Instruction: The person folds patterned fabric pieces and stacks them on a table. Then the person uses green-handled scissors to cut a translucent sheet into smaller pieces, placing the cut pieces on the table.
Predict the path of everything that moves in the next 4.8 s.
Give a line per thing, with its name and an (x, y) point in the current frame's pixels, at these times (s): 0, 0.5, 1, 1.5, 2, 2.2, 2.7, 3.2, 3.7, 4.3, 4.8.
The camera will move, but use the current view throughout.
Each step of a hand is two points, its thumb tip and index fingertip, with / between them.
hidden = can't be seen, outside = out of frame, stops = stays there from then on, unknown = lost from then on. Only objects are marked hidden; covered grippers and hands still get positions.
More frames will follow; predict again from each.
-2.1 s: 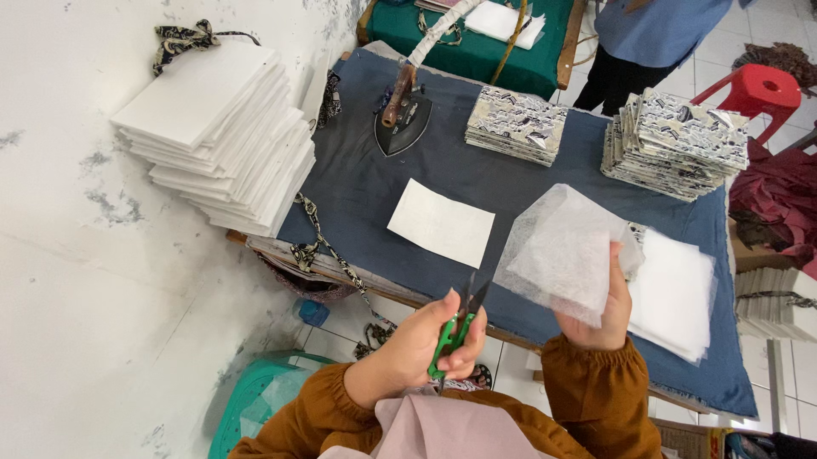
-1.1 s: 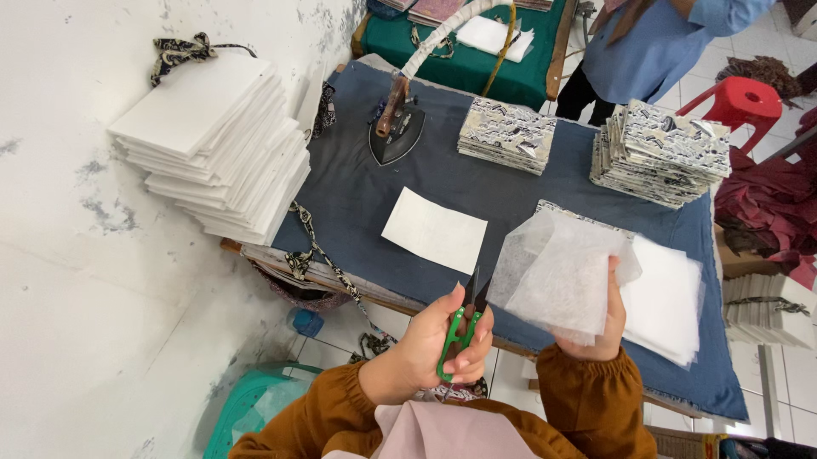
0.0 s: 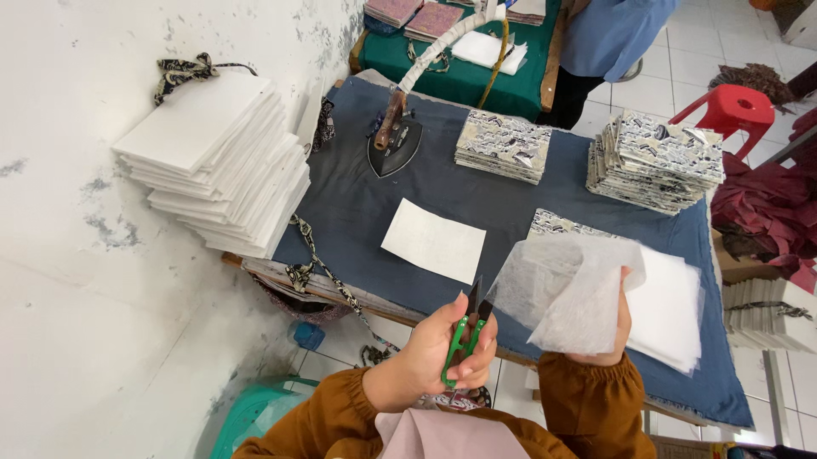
green-handled thread snips: (466, 331) (470, 341) (427, 327) (400, 335) (450, 330) (456, 333) (459, 329) (458, 340) (454, 333) stops
translucent white sheet: (568, 288) (574, 286) (470, 287) (435, 307) (530, 263) (542, 271) (560, 288) (567, 295) (550, 304) (541, 308) (540, 312)
left hand: (457, 292)/(476, 345) (461, 317)/(486, 356) (409, 302)/(448, 330) (384, 298)/(432, 308) (435, 297)/(472, 340) (442, 292)/(478, 346) (445, 291)/(472, 347) (448, 299)/(473, 354) (443, 290)/(461, 348) stops
right hand: (625, 272)/(581, 248) (597, 262)/(587, 255) (516, 303)/(514, 286) (487, 325)/(482, 321) (578, 251)/(551, 234) (595, 254)/(567, 237) (609, 271)/(592, 252) (599, 271)/(582, 254) (585, 279)/(570, 261) (575, 286)/(565, 269) (556, 295)/(558, 273)

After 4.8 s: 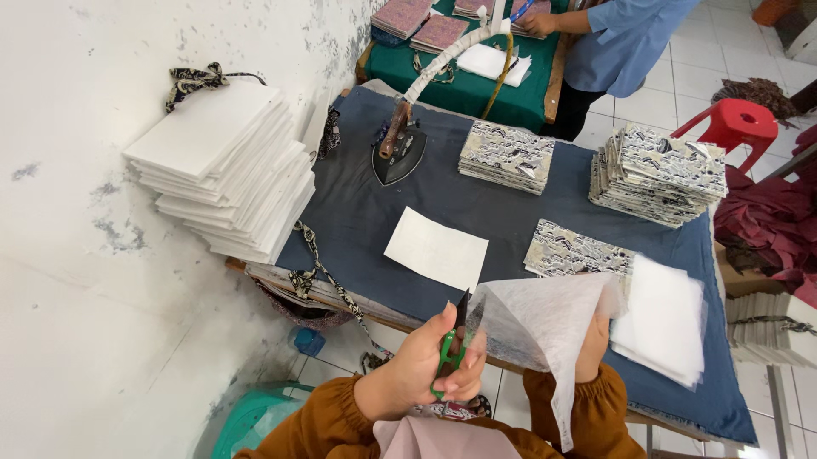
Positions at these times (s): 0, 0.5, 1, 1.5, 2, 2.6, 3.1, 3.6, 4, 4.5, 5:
green-handled thread snips: (454, 346) (458, 344) (458, 345) (458, 342) (448, 334) (441, 316) (450, 339) (430, 334) (434, 333) (429, 335) (419, 330)
translucent white sheet: (543, 324) (541, 332) (543, 326) (537, 323) (529, 327) (494, 286) (461, 299) (537, 284) (508, 304) (487, 310) (525, 261)
left hand: (444, 302)/(461, 361) (448, 301)/(464, 361) (447, 304)/(466, 363) (449, 297)/(467, 356) (438, 294)/(459, 350) (429, 280)/(461, 286) (451, 296)/(465, 332) (434, 296)/(442, 326) (432, 294)/(446, 317) (430, 321)/(450, 322) (417, 323)/(442, 322)
right hand: (558, 307)/(561, 285) (553, 305)/(547, 284) (555, 311)/(548, 289) (553, 312)/(545, 289) (551, 313)/(540, 289) (533, 309)/(487, 313) (483, 326)/(493, 292) (563, 266)/(559, 255) (559, 296)/(493, 285) (529, 287)/(497, 290) (541, 281)/(537, 250)

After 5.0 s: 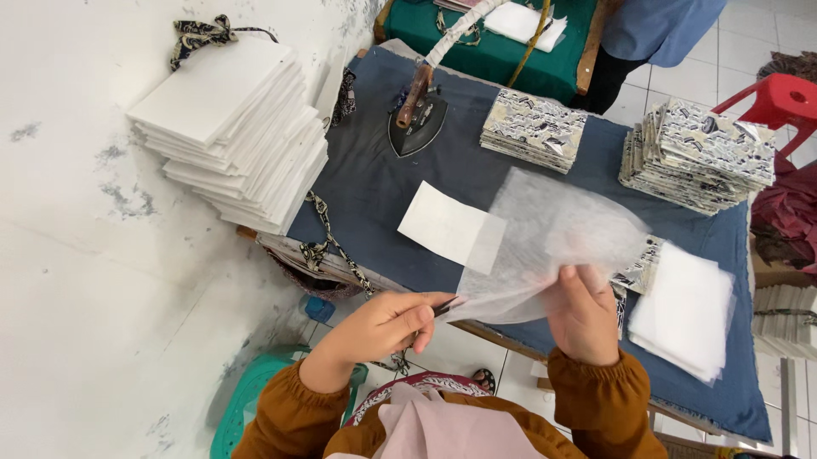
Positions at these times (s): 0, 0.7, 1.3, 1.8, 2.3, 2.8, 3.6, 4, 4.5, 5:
green-handled thread snips: (431, 315) (445, 343) (456, 350) (467, 353) (473, 354) (475, 364) (478, 364) (473, 361) (468, 356) (468, 355)
translucent white sheet: (549, 249) (597, 284) (601, 303) (606, 301) (608, 303) (627, 295) (628, 292) (617, 295) (568, 317) (562, 313)
left hand: (429, 308)/(455, 307) (440, 298)/(475, 324) (455, 304)/(482, 346) (466, 303)/(477, 361) (463, 307)/(478, 352) (464, 322)/(510, 325) (460, 332)/(517, 329) (456, 327)/(516, 317) (446, 319)/(507, 301) (447, 322)/(505, 295)
right hand: (564, 270)/(562, 237) (614, 294)/(629, 265) (617, 311)/(627, 279) (630, 308)/(630, 276) (627, 303)/(622, 275) (659, 292)/(662, 264) (657, 287)/(676, 257) (650, 291)/(662, 259) (608, 298)/(600, 273) (602, 287)/(587, 261)

